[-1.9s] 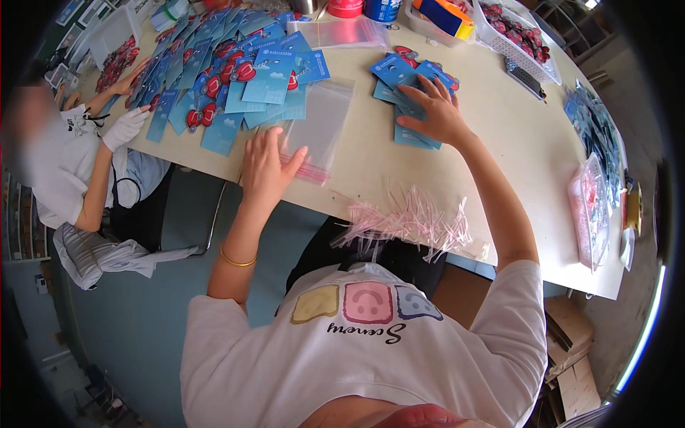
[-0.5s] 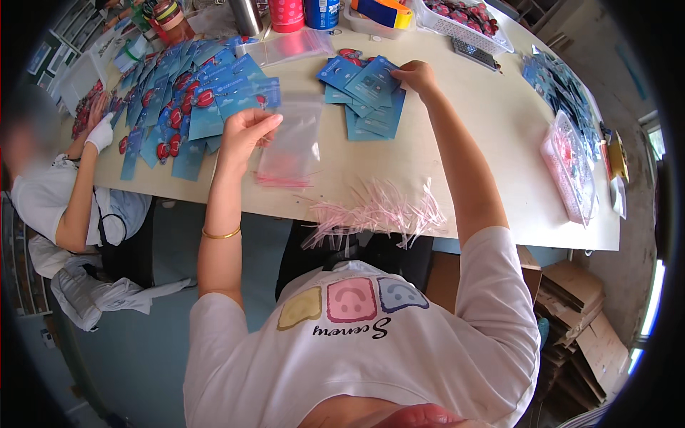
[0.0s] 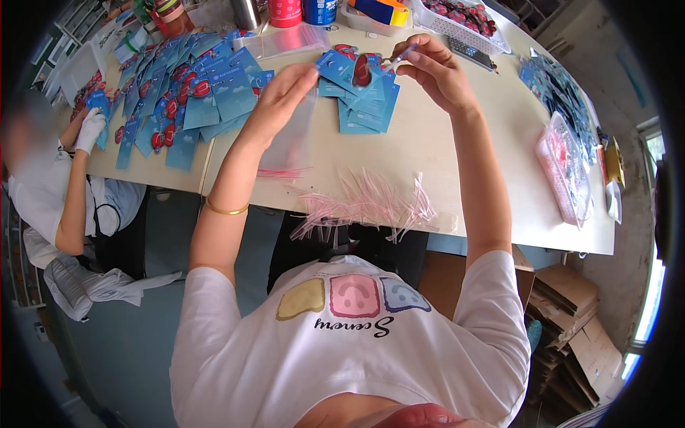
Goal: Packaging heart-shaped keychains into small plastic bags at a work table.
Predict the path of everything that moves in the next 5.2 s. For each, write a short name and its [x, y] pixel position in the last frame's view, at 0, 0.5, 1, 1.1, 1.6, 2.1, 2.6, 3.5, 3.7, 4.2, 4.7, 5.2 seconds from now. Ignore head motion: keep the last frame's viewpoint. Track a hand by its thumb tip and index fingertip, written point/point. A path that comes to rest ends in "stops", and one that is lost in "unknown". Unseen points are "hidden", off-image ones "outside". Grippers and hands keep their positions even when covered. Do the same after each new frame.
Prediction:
blue card with heart keychain: [387, 64] [401, 99] [448, 111] [447, 124] [421, 122] [378, 136] [381, 125] [384, 123] [390, 120] [386, 111] [375, 102] [480, 129]
clear plastic bag: [291, 137] [291, 137] [291, 137] [291, 137] [284, 125] [291, 46] [331, 57] [381, 92] [387, 95] [389, 108] [382, 113] [480, 132]
left hand: [310, 77]/[303, 65] [383, 98]/[388, 100] [326, 99]/[311, 85] [281, 123]/[255, 105] [273, 127]/[268, 127] [288, 60]/[287, 64] [300, 43]/[300, 47] [353, 83]/[355, 77] [375, 106]/[378, 99] [374, 102]/[376, 98] [383, 124]/[384, 122] [276, 132]/[248, 123]
right hand: [414, 53]/[409, 49] [428, 49]/[414, 46] [449, 144]/[445, 139] [454, 153]/[450, 150] [431, 143]/[426, 142] [387, 164]/[384, 161] [393, 153]/[387, 145] [409, 147]/[401, 143] [408, 144]/[402, 137] [402, 160]/[403, 126] [413, 162]/[403, 133] [491, 142]/[497, 136]

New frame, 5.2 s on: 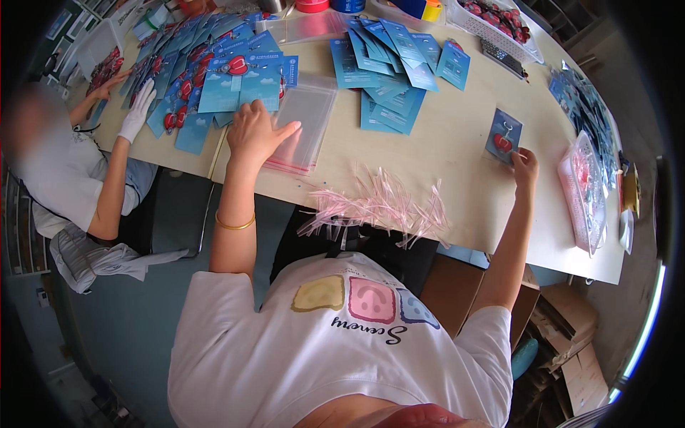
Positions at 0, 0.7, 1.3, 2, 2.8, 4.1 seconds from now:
blue card with heart keychain: hidden [415, 55] [427, 69] [430, 80] [395, 82] [406, 144]
clear plastic bag: [303, 126] [278, 108] [313, 110] [358, 66] [394, 92] [383, 71]
left hand: [290, 121]/[262, 109] [273, 116]/[274, 120] [305, 74]/[312, 71] [342, 36]/[336, 36] [378, 63]/[386, 58] [346, 26]/[340, 25]
right hand: [513, 151]/[520, 146] [406, 74]/[419, 70] [455, 91]/[451, 79] [439, 117]/[433, 102] [413, 122]/[447, 92] [425, 179]/[419, 172]

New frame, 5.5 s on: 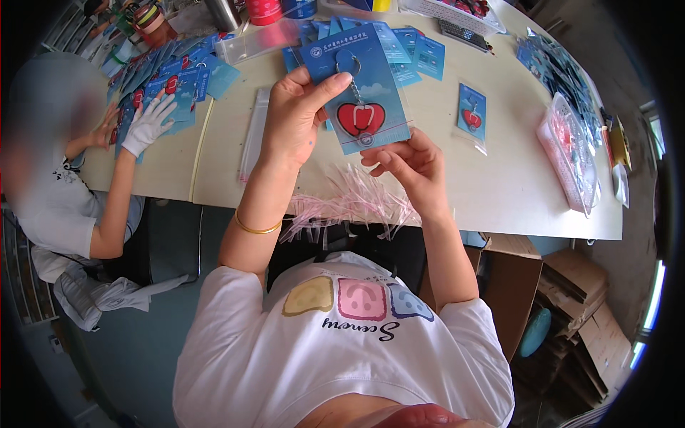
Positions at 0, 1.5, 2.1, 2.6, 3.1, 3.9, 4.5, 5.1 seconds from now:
blue card with heart keychain: [355, 91] [479, 119] stops
blue card with heart keychain: [429, 58] [425, 52] [431, 36] [372, 57] [344, 61] [339, 47] [422, 114] [422, 59]
clear plastic bag: [358, 96] [479, 125] stops
clear plastic bag: [255, 134] [266, 133] [252, 139] [351, 124] [345, 73] [347, 66] [279, 51] [312, 73]
left hand: [347, 77]/[346, 68] [245, 129]/[237, 141] [226, 114]/[236, 111] [323, 80]/[336, 73] [300, 44]/[310, 34] [297, 33]/[305, 22] [243, 29]/[248, 26] [294, 73]/[302, 70]
right hand: [386, 146]/[382, 137] [426, 66]/[444, 70] [435, 40]/[445, 41] [354, 121]/[345, 110] [393, 138]/[401, 126] [357, 91]/[367, 62] [404, 154]/[416, 138] [420, 92]/[423, 83]

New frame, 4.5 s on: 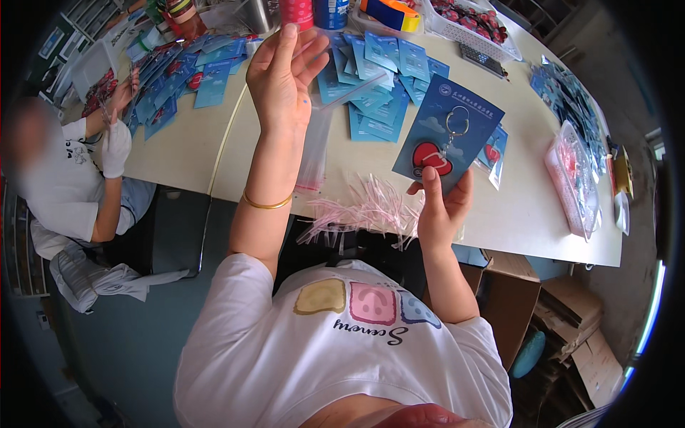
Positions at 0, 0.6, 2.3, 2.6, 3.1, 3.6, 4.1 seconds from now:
blue card with heart keychain: [448, 134] [454, 88] [388, 106] [386, 85] [408, 121] [481, 130] [492, 138]
clear plastic bag: [326, 59] [356, 87] [386, 97] [387, 95] [409, 129] [482, 137] [491, 144]
clear plastic bag: hidden hidden hidden hidden [299, 140] [289, 147] [289, 128]
left hand: [295, 31]/[298, 29] [339, 81]/[345, 80] [376, 98]/[375, 91] [376, 101]/[377, 101] [391, 157]/[383, 158] [288, 143]/[274, 141] [272, 128]/[265, 137]
right hand: [429, 169]/[440, 155] [448, 114]/[451, 106] [388, 136]/[386, 125] [389, 143]/[389, 124] [434, 136]/[427, 129] [484, 116]/[493, 109] [412, 64]/[434, 70]

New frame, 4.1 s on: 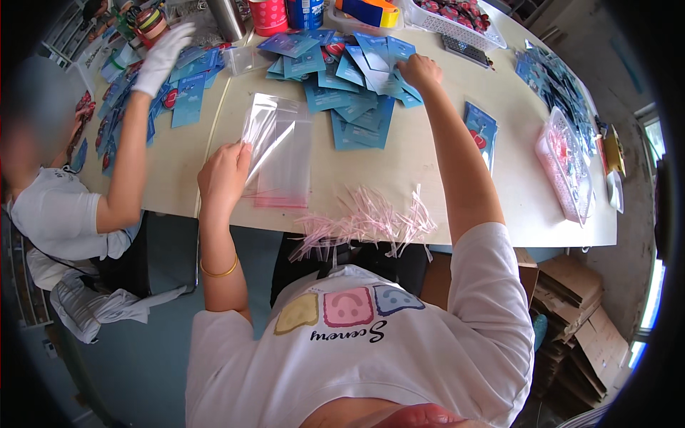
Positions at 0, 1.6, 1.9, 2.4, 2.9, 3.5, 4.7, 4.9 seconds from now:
blue card with heart keychain: [396, 56] [374, 71] [366, 77] [336, 73] [351, 79] [399, 67] [355, 148] [358, 145]
clear plastic bag: [268, 144] [363, 117] [369, 101] [347, 93] [360, 100] [382, 150] [330, 99] [330, 101]
left hand: [250, 146]/[244, 154] [319, 60]/[335, 54] [324, 60]/[336, 53] [305, 61]/[310, 53] [319, 61]/[323, 55] [366, 122]/[369, 123] [309, 91]/[317, 88] [308, 92]/[312, 85]
right hand: [390, 60]/[413, 64] [401, 92]/[397, 74] [385, 95]/[396, 80] [373, 99]/[387, 87] [362, 103]/[372, 82] [401, 93]/[400, 74] [369, 173]/[364, 158] [376, 171]/[371, 157]

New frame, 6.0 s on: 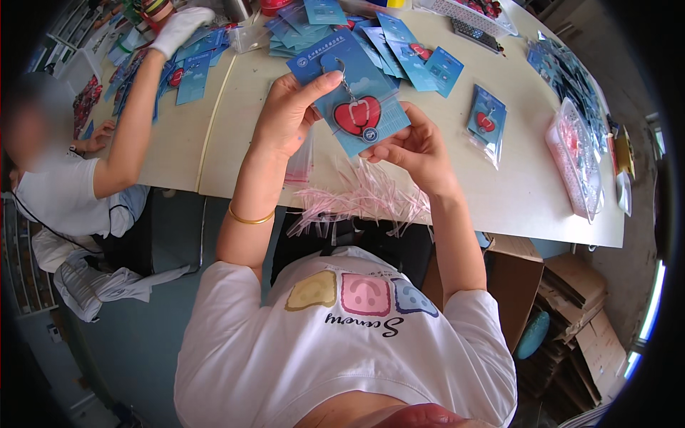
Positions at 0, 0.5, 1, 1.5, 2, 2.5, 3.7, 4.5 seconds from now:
blue card with heart keychain: [348, 93] [368, 84] [526, 129] [513, 134] stops
blue card with heart keychain: [415, 65] [415, 65] [415, 65] [415, 65] [429, 45] [461, 90] [373, 105] [351, 72]
clear plastic bag: [349, 94] [371, 96] [524, 134] [513, 140] stops
clear plastic bag: hidden hidden [292, 128] [278, 135] [277, 110] [299, 92] [314, 47] [349, 66]
left hand: [335, 77]/[339, 68] [358, 116]/[360, 116] [281, 113]/[254, 100] [272, 126]/[259, 133] [258, 102]/[265, 102] [298, 70]/[308, 67] [298, 19]/[302, 18] [344, 54]/[347, 50]
right hand: [381, 141]/[378, 110] [401, 114]/[391, 102] [526, 136]/[530, 134] [421, 73]/[437, 64] [450, 63]/[452, 62] [436, 79]/[420, 86] [373, 133]/[374, 110] [377, 120]/[377, 92]

